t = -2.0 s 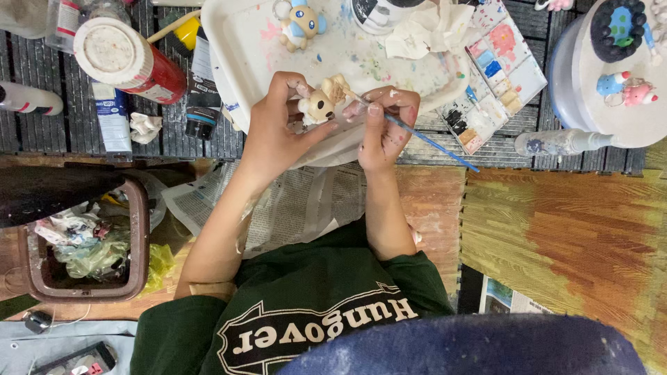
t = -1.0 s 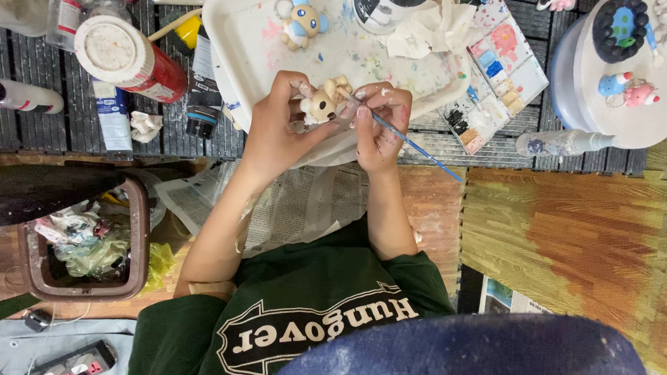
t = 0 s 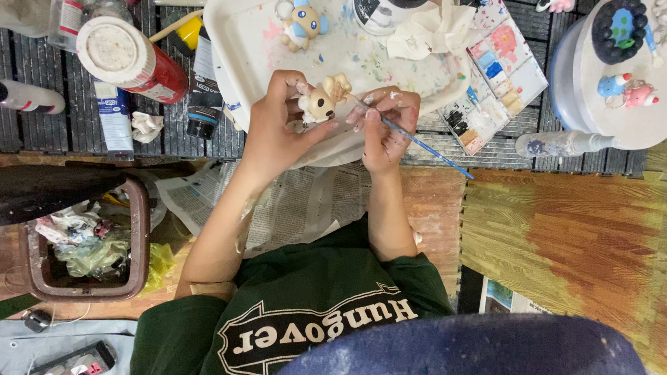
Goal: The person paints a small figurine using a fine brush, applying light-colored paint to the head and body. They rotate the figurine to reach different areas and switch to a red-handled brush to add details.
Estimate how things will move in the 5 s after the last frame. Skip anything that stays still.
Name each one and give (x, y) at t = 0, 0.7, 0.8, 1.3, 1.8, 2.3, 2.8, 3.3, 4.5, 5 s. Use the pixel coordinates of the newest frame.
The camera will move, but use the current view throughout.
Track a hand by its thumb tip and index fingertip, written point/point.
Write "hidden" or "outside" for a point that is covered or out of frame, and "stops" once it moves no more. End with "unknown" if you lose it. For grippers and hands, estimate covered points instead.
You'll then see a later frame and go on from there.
right hand: (374, 108)/(385, 103) (370, 107)/(379, 102) (371, 109)/(383, 102) (361, 109)/(373, 103) (357, 109)/(369, 104) (362, 110)/(374, 103) (360, 110)/(373, 105) (357, 110)/(369, 105) (360, 110)/(375, 102) (365, 110)/(379, 103)

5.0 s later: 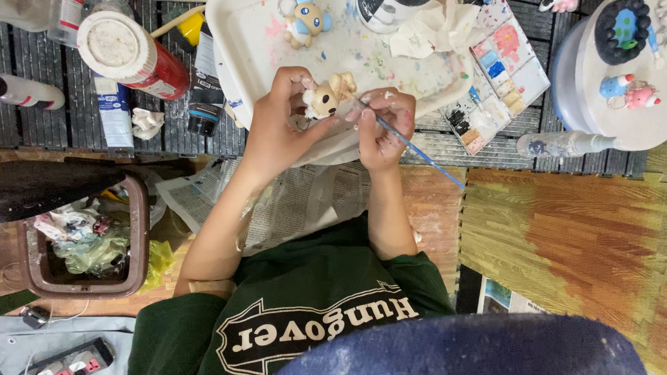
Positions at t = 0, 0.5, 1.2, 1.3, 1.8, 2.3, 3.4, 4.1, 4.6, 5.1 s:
cream and tan animal figurine: (329, 96) (333, 92) (341, 102) (341, 103) (342, 105) (341, 101) (342, 103) (339, 100) (335, 90) (332, 83)
blue-handled fine paintbrush: (403, 140) (441, 101) (441, 73) (437, 70) (434, 71) (439, 75) (442, 72) (449, 95) (410, 104) (406, 104)
left hand: (337, 119)/(310, 80) (331, 115)/(320, 64) (340, 118)/(335, 67) (337, 121)/(332, 70) (341, 123)/(337, 72) (338, 118)/(333, 69) (339, 119)/(336, 71) (337, 118)/(323, 76) (336, 115)/(314, 71) (328, 112)/(313, 52)
right hand: (367, 108)/(382, 101) (412, 80)/(414, 79) (382, 84)/(389, 93) (383, 82)/(388, 94) (375, 85)/(382, 97) (388, 82)/(387, 93) (388, 80)/(385, 93) (415, 68)/(416, 68) (391, 74)/(391, 67) (380, 76)/(388, 65)

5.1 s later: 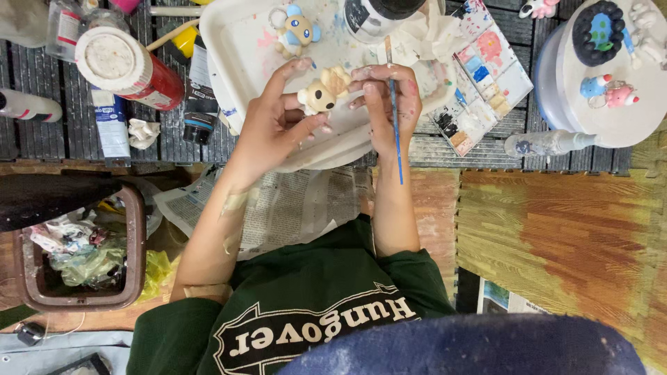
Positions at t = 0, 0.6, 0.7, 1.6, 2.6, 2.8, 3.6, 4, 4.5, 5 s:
cream and tan animal figurine: (323, 92) (318, 83) (316, 82) (325, 104) (312, 112) stops
blue-handled fine paintbrush: (395, 110) (380, 108) (373, 108) (364, 124) (387, 133) (391, 132) (393, 125) (391, 133) (386, 135) (389, 140)
left hand: (320, 120)/(303, 63) (312, 110)/(319, 62) (314, 104)/(318, 57) (311, 122)/(325, 87) (312, 136)/(321, 92) stops
right hand: (368, 85)/(376, 74) (344, 97)/(361, 70) (323, 112)/(356, 69) (317, 131)/(349, 98) (350, 125)/(356, 120) (352, 125)/(360, 119) (349, 119)/(360, 107) (356, 127)/(366, 119) (347, 130)/(357, 121) (344, 128)/(356, 123)

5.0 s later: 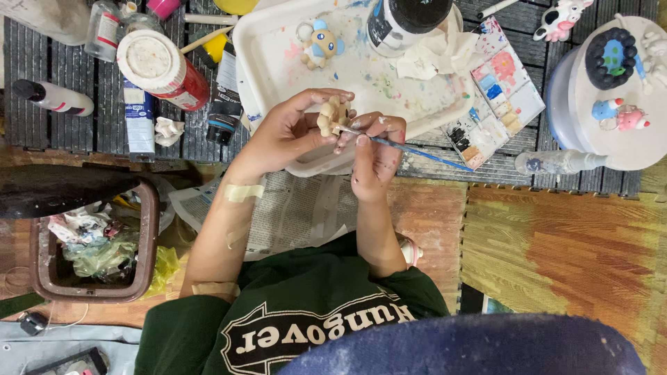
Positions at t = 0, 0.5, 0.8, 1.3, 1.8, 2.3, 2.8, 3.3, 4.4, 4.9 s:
blue-handled fine paintbrush: (403, 148) (402, 148) (401, 151) (400, 151) (401, 141) (401, 139) (402, 138) (402, 131) stops
left hand: (331, 138)/(342, 100) (333, 140)/(342, 104) (333, 141)/(343, 104) (335, 143)/(343, 104) (334, 143)/(341, 105) (335, 143)/(344, 105) (334, 143)/(343, 103) (334, 142)/(342, 102) (335, 144)/(342, 105) (325, 123)/(340, 99)
right hand: (361, 135)/(372, 130) (364, 136)/(375, 132) (365, 137)/(376, 133) (365, 137)/(374, 133) (371, 132)/(381, 123) (369, 131)/(380, 118) (373, 130)/(381, 119) (371, 123)/(378, 117) (372, 123)/(379, 116) (380, 123)/(390, 112)

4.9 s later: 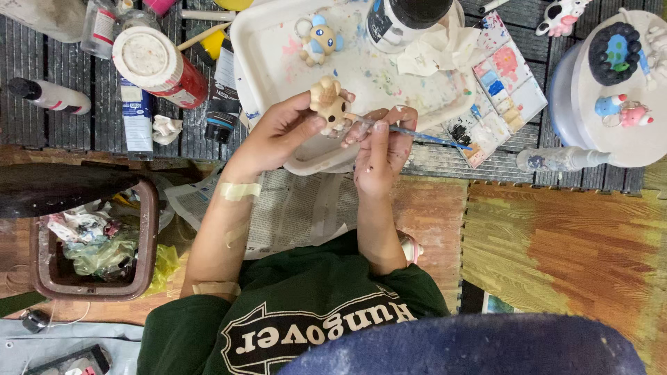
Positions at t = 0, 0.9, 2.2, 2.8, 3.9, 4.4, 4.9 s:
cream and tan animal figurine: (328, 102) (333, 106) (328, 97) (325, 99) (330, 97) (337, 101) (342, 108)
blue-handled fine paintbrush: (405, 131) (396, 137) (415, 134) (411, 131) (419, 132) (414, 135) (417, 56)
left hand: (325, 122)/(341, 97) (329, 129)/(341, 97) (317, 109)/(336, 87) (304, 106)/(326, 83) (337, 116)/(321, 81) (331, 119)/(327, 83) (333, 123)/(336, 89)
right hand: (381, 122)/(391, 110) (363, 124)/(374, 118) (391, 117)/(400, 114) (390, 115)/(393, 112) (406, 118)/(405, 115) (390, 120)/(395, 117) (383, 70)/(374, 86)

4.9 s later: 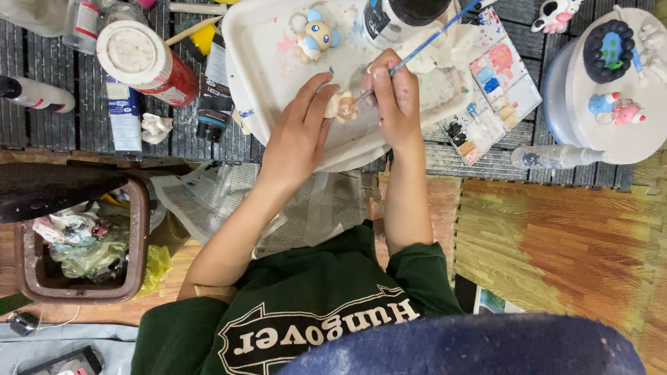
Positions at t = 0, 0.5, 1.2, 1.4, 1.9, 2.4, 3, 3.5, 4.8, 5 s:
blue-handled fine paintbrush: (416, 52) (404, 51) (404, 54) (404, 54) (407, 54) (408, 58) (409, 57) (415, 60) (416, 58) (450, 96)
left hand: (331, 121)/(333, 86) (332, 123)/(335, 88) (333, 126)/(337, 91) (333, 125)/(338, 90) (334, 126)/(337, 91) (333, 129)/(337, 91) (335, 129)/(339, 92) (336, 134)/(339, 98) stops
right hand: (381, 66)/(372, 82) (379, 67)/(369, 84) (367, 72)/(370, 83) (364, 73)/(369, 84) (367, 72)/(371, 86) (368, 80)/(371, 95) (368, 79)/(371, 95) (371, 80)/(373, 97) (373, 76)/(374, 90) (446, 84)/(441, 80)

